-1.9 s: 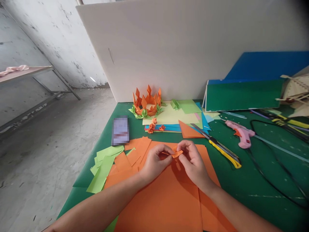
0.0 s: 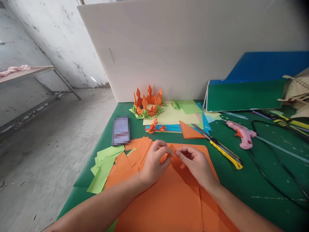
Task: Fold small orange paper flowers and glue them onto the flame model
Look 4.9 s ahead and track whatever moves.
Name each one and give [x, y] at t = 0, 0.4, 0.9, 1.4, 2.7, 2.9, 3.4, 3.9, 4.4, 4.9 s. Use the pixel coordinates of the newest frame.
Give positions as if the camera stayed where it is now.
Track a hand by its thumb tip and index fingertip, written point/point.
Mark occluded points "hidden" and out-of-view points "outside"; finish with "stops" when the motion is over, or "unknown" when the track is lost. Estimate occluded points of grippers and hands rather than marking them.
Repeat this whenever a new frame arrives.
left hand: [166, 155]/[172, 157] [168, 158]/[175, 150] [169, 151]/[172, 150] [173, 151]/[172, 146] [176, 154]/[174, 152] [176, 154]/[174, 153] [178, 155]/[174, 155] [166, 148]/[169, 146] [167, 154]/[169, 154] [174, 152]/[171, 149]

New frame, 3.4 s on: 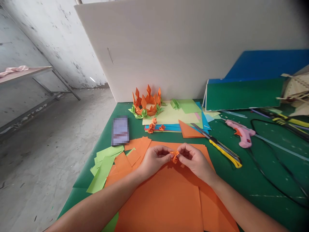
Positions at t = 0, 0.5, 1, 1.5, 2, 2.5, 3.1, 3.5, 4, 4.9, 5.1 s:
small orange paper flower: [175, 156] [170, 146] [172, 152] [173, 150] [174, 155] [174, 150] [175, 150] [174, 148] [172, 149] [173, 151] [172, 152]
left hand: [177, 154]/[173, 154] [165, 148]/[168, 146] [167, 154]/[168, 154] [174, 151]/[170, 149] [174, 150]/[174, 153] [177, 155]/[178, 152] [175, 154]/[176, 149] [174, 151]/[173, 144] [173, 148]/[168, 152] stops
right hand: [176, 153]/[179, 156] [173, 155]/[170, 157] [174, 153]/[175, 159] [180, 154]/[178, 154] [180, 156]/[176, 157] [179, 153]/[178, 154] [181, 151]/[181, 155] [180, 152]/[179, 153] [182, 152]/[178, 147] [180, 152]/[175, 150] [179, 154]/[175, 152]

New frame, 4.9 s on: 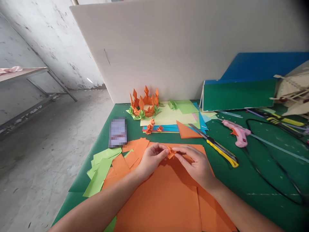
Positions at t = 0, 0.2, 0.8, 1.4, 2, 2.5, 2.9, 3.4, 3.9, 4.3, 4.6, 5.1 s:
small orange paper flower: [170, 152] [170, 153] [173, 150] [171, 153] [172, 154] [172, 153] [172, 154] [171, 152] [172, 153] [172, 152] [174, 157] [174, 159]
left hand: [170, 149]/[167, 152] [170, 149]/[166, 152] [174, 154]/[170, 150] [172, 152]/[169, 153] [172, 153]/[167, 153] [169, 152]/[166, 152] [169, 157]/[170, 157] [165, 156]/[169, 156] [167, 157]/[169, 152] [170, 155]/[168, 151] [176, 162]/[173, 153] [173, 153]/[171, 153]
right hand: [178, 153]/[173, 151] [177, 155]/[173, 153] [179, 151]/[178, 155] [176, 154]/[174, 156] [177, 152]/[175, 155] [176, 152]/[176, 152] [177, 152]/[178, 156] [177, 149]/[175, 155] [177, 149]/[175, 154] [179, 153]/[177, 155] [183, 161]/[177, 159] [182, 160]/[177, 158]

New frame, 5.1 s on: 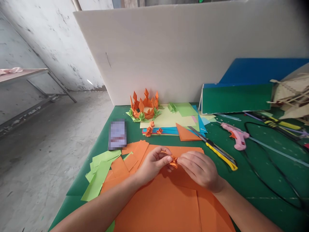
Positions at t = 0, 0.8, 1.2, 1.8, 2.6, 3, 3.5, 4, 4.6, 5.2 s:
small orange paper flower: [174, 162] [173, 159] [172, 158] [170, 168] [172, 154] [173, 154] [172, 160] [174, 164] [162, 146] [174, 155]
left hand: [173, 156]/[171, 156] [172, 155]/[172, 157] [172, 153]/[176, 156] [173, 165]/[170, 173] [171, 157]/[172, 152] [171, 156]/[176, 152] [170, 161]/[176, 168] [176, 163]/[180, 169] [170, 151]/[167, 141] [163, 146]/[168, 130]
right hand: [182, 163]/[177, 161] [180, 157]/[176, 160] [181, 159]/[174, 160] [179, 169]/[170, 170] [177, 154]/[176, 159] [178, 155]/[177, 159] [179, 162]/[171, 163] [178, 166]/[173, 165] [189, 151]/[185, 141] [195, 143]/[192, 134]

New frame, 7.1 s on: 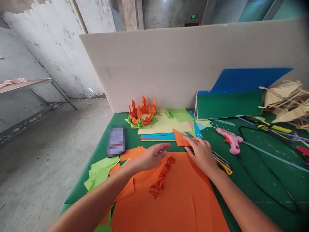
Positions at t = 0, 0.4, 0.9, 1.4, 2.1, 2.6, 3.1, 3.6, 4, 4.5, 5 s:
bunch of orange paper flowers: [160, 180] [160, 183] [160, 183] [160, 183] [154, 186] [184, 138] [187, 145] stops
folded orange paper triangle: [182, 139] [182, 140] [173, 143] [170, 147] [157, 141] [163, 144] [171, 149] [170, 155] [169, 156] stops
left hand: [167, 151]/[171, 147] [175, 149]/[178, 154] [173, 144]/[173, 139] [172, 145]/[173, 145] [157, 136]/[157, 136] [163, 142]/[161, 137] [170, 150]/[160, 133] [166, 152]/[170, 152] [171, 163]/[162, 171] [168, 162]/[166, 148] [167, 158]/[165, 164]
right hand: [187, 145]/[184, 137] [186, 146]/[185, 136] [183, 148]/[179, 144] [181, 144]/[181, 147] [159, 194]/[149, 198] [186, 151]/[179, 142] [185, 156]/[171, 150] [178, 161]/[168, 163] [171, 158]/[179, 164] [172, 155]/[173, 151] [170, 158]/[175, 164]

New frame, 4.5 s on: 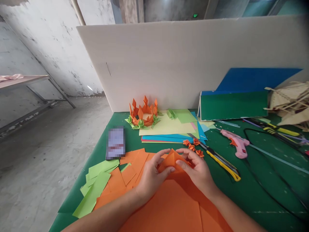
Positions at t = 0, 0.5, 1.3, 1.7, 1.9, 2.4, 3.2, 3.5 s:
left hand: [173, 167]/[169, 152] [172, 163]/[169, 169] [163, 155]/[161, 165] [162, 155]/[161, 165] [162, 156]/[161, 165] [158, 155]/[157, 161] [174, 166]/[167, 160] [176, 165]/[173, 166]
right hand: [177, 160]/[178, 154] [175, 163]/[180, 170] [167, 168]/[163, 165] [167, 172]/[164, 168] [167, 172]/[164, 171] [180, 162]/[181, 176] [177, 162]/[180, 181] [178, 162]/[183, 178]

